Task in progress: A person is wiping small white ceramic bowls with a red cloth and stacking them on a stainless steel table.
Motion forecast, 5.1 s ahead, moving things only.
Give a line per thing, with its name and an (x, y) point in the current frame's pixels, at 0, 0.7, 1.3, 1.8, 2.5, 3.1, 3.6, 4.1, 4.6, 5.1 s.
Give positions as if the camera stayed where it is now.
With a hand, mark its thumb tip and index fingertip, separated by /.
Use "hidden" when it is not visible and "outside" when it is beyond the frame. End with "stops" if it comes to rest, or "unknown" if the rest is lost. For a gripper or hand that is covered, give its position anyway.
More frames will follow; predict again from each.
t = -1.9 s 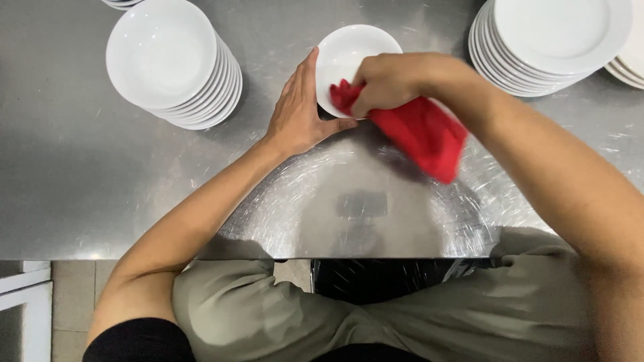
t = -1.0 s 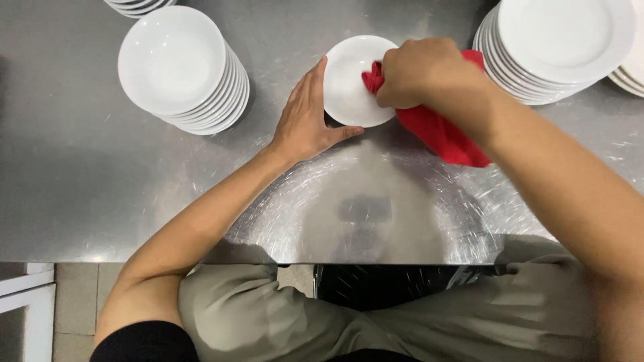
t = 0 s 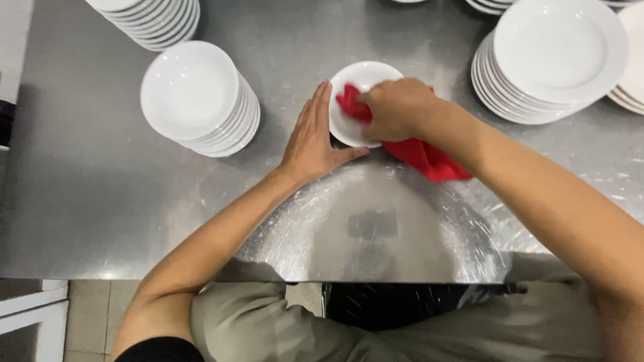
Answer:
red cloth: (415, 151) (458, 162) (406, 155) (394, 163) (424, 175) (432, 169) (416, 184) (437, 182) (393, 153) (397, 150)
small white bowl: (367, 101) (373, 107) (376, 100) (362, 89) (355, 109) (360, 108) (367, 110) (362, 114) (371, 105) (367, 108)
left hand: (371, 153)/(331, 85) (368, 154)/(362, 116) (354, 129)/(358, 126) (339, 112)/(352, 118) (327, 103)/(340, 112) (333, 104)/(345, 113) (339, 105)/(350, 113) (335, 102)/(348, 110) (337, 102)/(351, 109) (329, 107)/(344, 109)
right hand: (372, 131)/(373, 110) (418, 135)/(403, 102) (390, 157)/(379, 126) (373, 153)/(359, 114) (383, 137)/(373, 100) (390, 137)/(385, 99) (383, 152)/(372, 116) (395, 139)/(393, 104) (376, 162)/(359, 134) (379, 159)/(361, 136)

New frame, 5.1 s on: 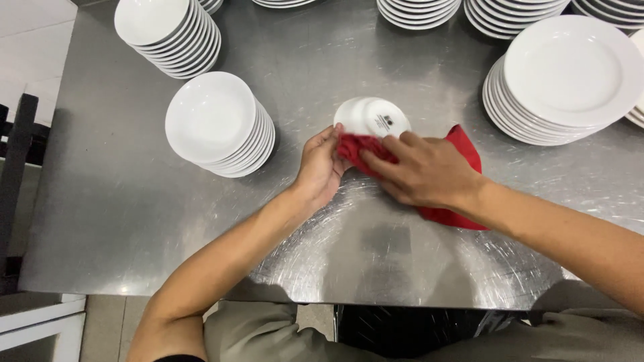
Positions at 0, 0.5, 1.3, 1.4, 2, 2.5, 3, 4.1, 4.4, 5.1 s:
red cloth: (402, 166) (465, 193) (445, 188) (439, 190) (446, 178) (440, 174) (433, 170) (489, 200) (469, 193) (457, 206)
small white bowl: (372, 126) (353, 126) (378, 144) (375, 142) (386, 147) (390, 141) (372, 134) (394, 143) (390, 129) (392, 164)
left hand: (336, 126)/(350, 127) (317, 121)/(332, 122) (344, 130)/(356, 131) (342, 127)/(355, 130) (365, 127)/(377, 133) (368, 144)/(373, 151) (366, 154)/(369, 155) (385, 173)/(382, 168) (388, 166)/(377, 142) (262, 141)/(244, 127)
right hand: (385, 175)/(367, 153) (412, 154)/(407, 130) (416, 132)/(411, 104) (407, 143)/(401, 111) (410, 124)/(408, 105) (423, 122)/(417, 112) (409, 125)/(405, 108) (411, 171)/(426, 154) (416, 156)/(419, 133) (405, 172)/(399, 146)

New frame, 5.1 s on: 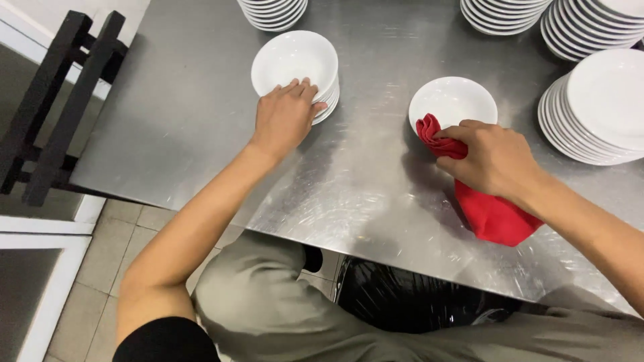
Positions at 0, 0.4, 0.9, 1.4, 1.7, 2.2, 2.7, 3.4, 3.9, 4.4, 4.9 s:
red cloth: (485, 204) (479, 206) (480, 176) (470, 228) (440, 255) (518, 178) (413, 185) (455, 236) (462, 271) (421, 167) (456, 272)
small white bowl: (294, 66) (297, 73) (372, 104) (433, 121) (394, 138) (407, 153) (414, 168) (409, 157) (410, 163) (418, 170) (409, 156)
left hand: (322, 105)/(310, 88) (311, 102)/(301, 100) (364, 150)/(366, 145) (422, 190)/(364, 104) (382, 181)/(375, 164) (380, 180)/(387, 146) (360, 162)/(400, 136) (348, 157)/(391, 138) (388, 180)/(373, 156) (357, 161)/(400, 139) (358, 163)/(398, 152)
right hand: (445, 163)/(445, 140) (442, 165)/(440, 147) (490, 97)/(471, 104) (472, 157)/(456, 142) (427, 181)/(418, 172) (534, 149)/(530, 118) (412, 212)/(390, 172) (448, 190)/(433, 156) (420, 232)/(394, 204) (425, 189)/(407, 167) (429, 221)/(400, 192)

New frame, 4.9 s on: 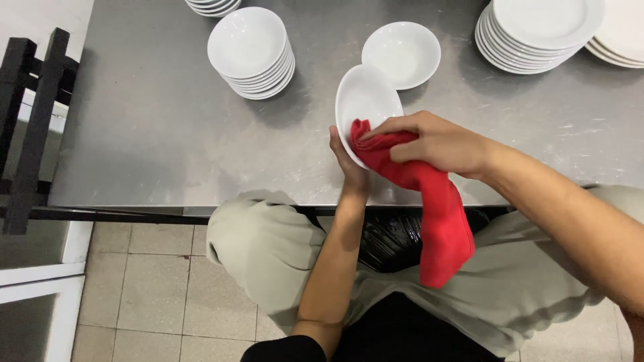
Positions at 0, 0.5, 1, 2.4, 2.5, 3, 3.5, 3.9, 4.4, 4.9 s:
red cloth: (428, 191) (386, 154) (402, 116) (418, 176) (417, 172) (450, 163) (416, 88) (373, 116) (408, 146) (403, 141)
small white bowl: (369, 114) (362, 113) (377, 114) (366, 104) (365, 108) (376, 113) (358, 108) (349, 107) (354, 113) (354, 112)
left hand: (325, 131)/(359, 115) (332, 117)/(369, 106) (332, 119)/(369, 97) (364, 123)/(346, 84) (372, 120)/(350, 82) (320, 110)/(344, 91) (318, 120)/(342, 90) (318, 117)/(342, 92) (328, 116)/(350, 97) (331, 116)/(349, 99)
right hand: (394, 152)/(365, 138) (378, 137)/(358, 99) (409, 136)/(389, 114) (372, 163)/(361, 116) (375, 161)/(366, 114) (403, 120)/(395, 97) (406, 91)/(407, 65) (384, 138)/(372, 116) (391, 146)/(379, 126) (389, 140)/(378, 117)

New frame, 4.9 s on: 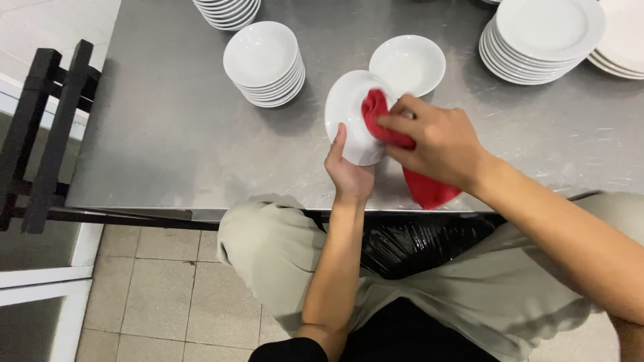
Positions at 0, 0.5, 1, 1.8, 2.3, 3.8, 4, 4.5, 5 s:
red cloth: (408, 146) (404, 147) (412, 165) (371, 111) (404, 154) (393, 140) (378, 126) (372, 144) (409, 139)
small white bowl: (360, 118) (348, 121) (346, 123) (353, 128) (336, 118) (364, 146) (356, 148) (329, 121) (339, 133)
left hand: (338, 121)/(355, 104) (337, 122)/(352, 110) (332, 124)/(351, 112) (337, 116)/(360, 104) (297, 129)/(319, 99) (343, 133)/(379, 146) (333, 131)/(370, 119) (293, 121)/(319, 104) (307, 129)/(329, 103)
right hand: (394, 145)/(383, 122) (388, 143)/(381, 120) (389, 149)/(379, 131) (378, 132)/(368, 115) (388, 130)/(381, 100) (378, 132)/(369, 110) (373, 140)/(363, 117) (373, 163)/(366, 146) (395, 113)/(389, 88)

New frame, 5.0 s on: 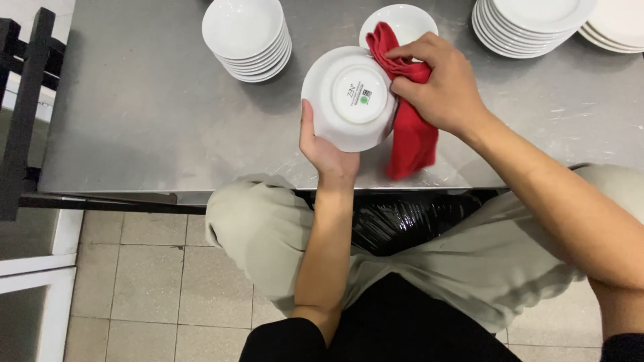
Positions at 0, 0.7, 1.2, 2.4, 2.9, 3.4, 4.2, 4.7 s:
red cloth: (411, 116) (434, 174) (429, 167) (419, 147) (346, 112) (397, 87) (444, 156) (471, 126)
small white bowl: (350, 99) (432, 55) (420, 33) (419, 52) (419, 52) (419, 52) (419, 52) hidden
small white bowl: (243, 25) (243, 25) (243, 25) (243, 25) (254, 40) (292, 56) (378, 90) (381, 91)
left hand: (304, 105)/(326, 78) (401, 46)/(397, 30) (416, 43)/(424, 21) unknown
right hand: (397, 88)/(390, 61) (387, 147)/(378, 140) (385, 135)/(382, 125) (389, 108)/(380, 96) (334, 61)/(328, 48) (392, 37)/(384, 36) (433, 96)/(427, 96) (474, 78)/(471, 65)

